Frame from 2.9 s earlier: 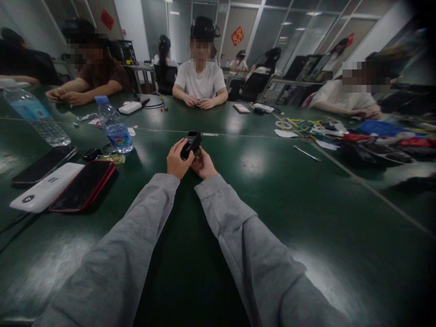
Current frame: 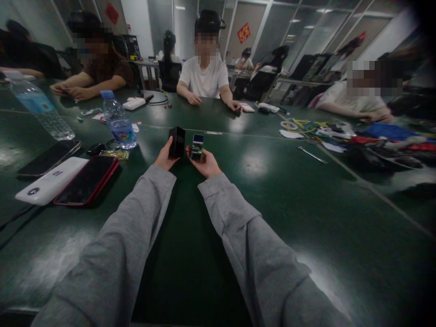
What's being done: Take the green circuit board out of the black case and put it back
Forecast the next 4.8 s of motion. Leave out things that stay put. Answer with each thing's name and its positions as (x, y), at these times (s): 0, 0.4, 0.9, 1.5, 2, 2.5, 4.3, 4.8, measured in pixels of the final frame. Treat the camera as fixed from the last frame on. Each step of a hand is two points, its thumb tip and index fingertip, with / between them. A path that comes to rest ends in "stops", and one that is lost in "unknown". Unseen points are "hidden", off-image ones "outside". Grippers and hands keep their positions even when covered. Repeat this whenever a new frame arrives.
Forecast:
black plastic case: (177, 143) (177, 141) (176, 141) (178, 141) (183, 143) (188, 143) (179, 144) (179, 144)
green circuit board: (197, 147) (196, 147) (196, 148) (197, 148) (196, 149) (197, 149) (182, 143) (183, 143)
left hand: (172, 134)/(180, 140) (171, 134)/(181, 139) (171, 134)/(184, 139) (174, 136)/(180, 140) (181, 141)/(178, 139) (187, 143)/(181, 137) stops

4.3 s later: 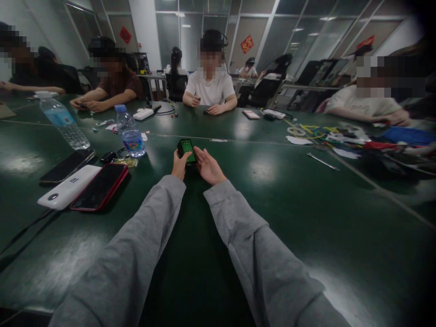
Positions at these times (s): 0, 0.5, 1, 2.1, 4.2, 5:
black plastic case: (185, 152) (186, 152) (188, 153) (198, 152) (189, 153) (188, 155)
green circuit board: (188, 151) (189, 151) (195, 156) hidden (201, 152) (196, 151)
left hand: (190, 152)/(183, 147) (191, 153)/(184, 147) (188, 149)/(186, 143) (205, 158)/(193, 142) (185, 147)/(187, 150) (183, 146)/(186, 149)

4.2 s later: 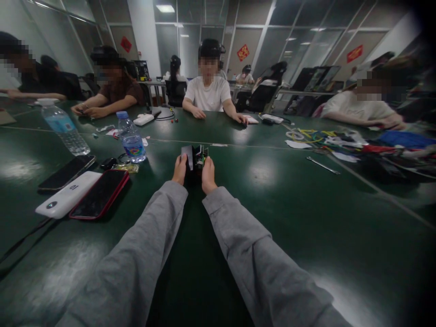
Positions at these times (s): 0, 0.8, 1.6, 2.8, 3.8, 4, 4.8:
black plastic case: (190, 158) (189, 160) (181, 161) (199, 156) (178, 159) (179, 159) (182, 159)
green circuit board: (202, 157) (197, 156) (184, 158) hidden (209, 159) (207, 159) (206, 160)
left hand: (186, 152)/(188, 155) (184, 152)/(187, 154) (183, 151)/(187, 153) (202, 161)/(193, 148) (172, 151)/(181, 152) (174, 150)/(182, 152) (178, 150)/(186, 152)
right hand: (208, 157)/(202, 158) (197, 158)/(197, 153) (197, 156)/(195, 152) (207, 158)/(204, 157) stops

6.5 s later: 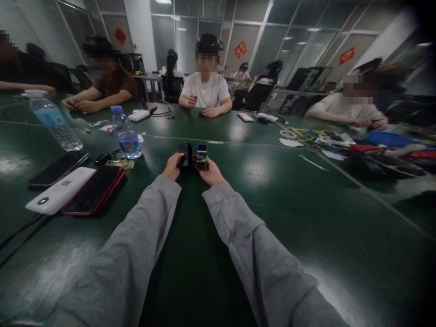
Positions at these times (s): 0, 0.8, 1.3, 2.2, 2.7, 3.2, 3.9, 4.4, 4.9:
green circuit board: (202, 156) (200, 154) (193, 154) (178, 153) hidden hidden (202, 155) stops
left hand: (184, 153)/(185, 152) (193, 152)/(185, 146) (193, 154)/(184, 147) (175, 147)/(181, 148) (182, 154)/(184, 146) (194, 159)/(182, 143) (177, 148)/(186, 150) (175, 148)/(184, 150) unknown
right hand: (204, 155)/(199, 150) (200, 156)/(200, 153) (197, 155)/(195, 151) (196, 154)/(194, 149) (192, 156)/(190, 150) (197, 155)/(197, 152) (205, 155)/(200, 150) stops

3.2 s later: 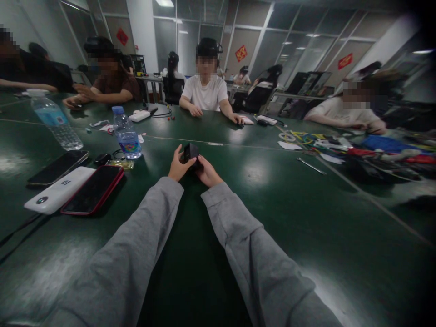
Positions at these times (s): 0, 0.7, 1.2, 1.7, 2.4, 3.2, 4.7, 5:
black plastic case: (191, 154) (182, 157) (181, 157) (185, 157) (190, 156) (188, 155) (191, 156) (196, 154)
left hand: (194, 160)/(182, 145) (178, 149)/(186, 151) (175, 149)/(185, 151) unknown

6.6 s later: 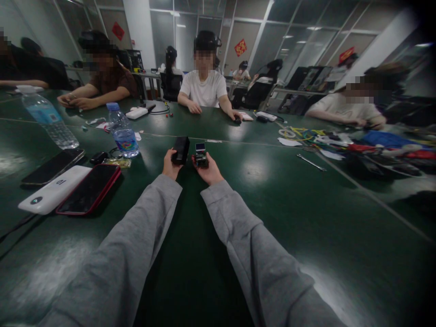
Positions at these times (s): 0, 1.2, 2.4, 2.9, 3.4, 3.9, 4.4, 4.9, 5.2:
black plastic case: (181, 151) (175, 153) (181, 155) (182, 156) (184, 156) (184, 156) (180, 156) (180, 155) (189, 156)
green circuit board: (201, 155) (199, 155) (198, 156) (199, 155) (197, 156) (195, 155) (183, 153) (186, 154) hidden
left hand: (176, 150)/(178, 147) (164, 143)/(180, 147) (170, 143)/(187, 149) (173, 146)/(182, 148) (179, 150)/(181, 150) (181, 150)/(179, 150) (175, 149)/(180, 150) (176, 152)/(180, 149) (184, 154)/(186, 147)
right hand: (206, 152)/(199, 151) (202, 153)/(197, 151) (201, 154)/(196, 151) (202, 154)/(198, 150) (199, 153)/(199, 151) (194, 154)/(196, 150) (186, 157)/(185, 152) (200, 152)/(197, 151) (195, 154)/(194, 153)

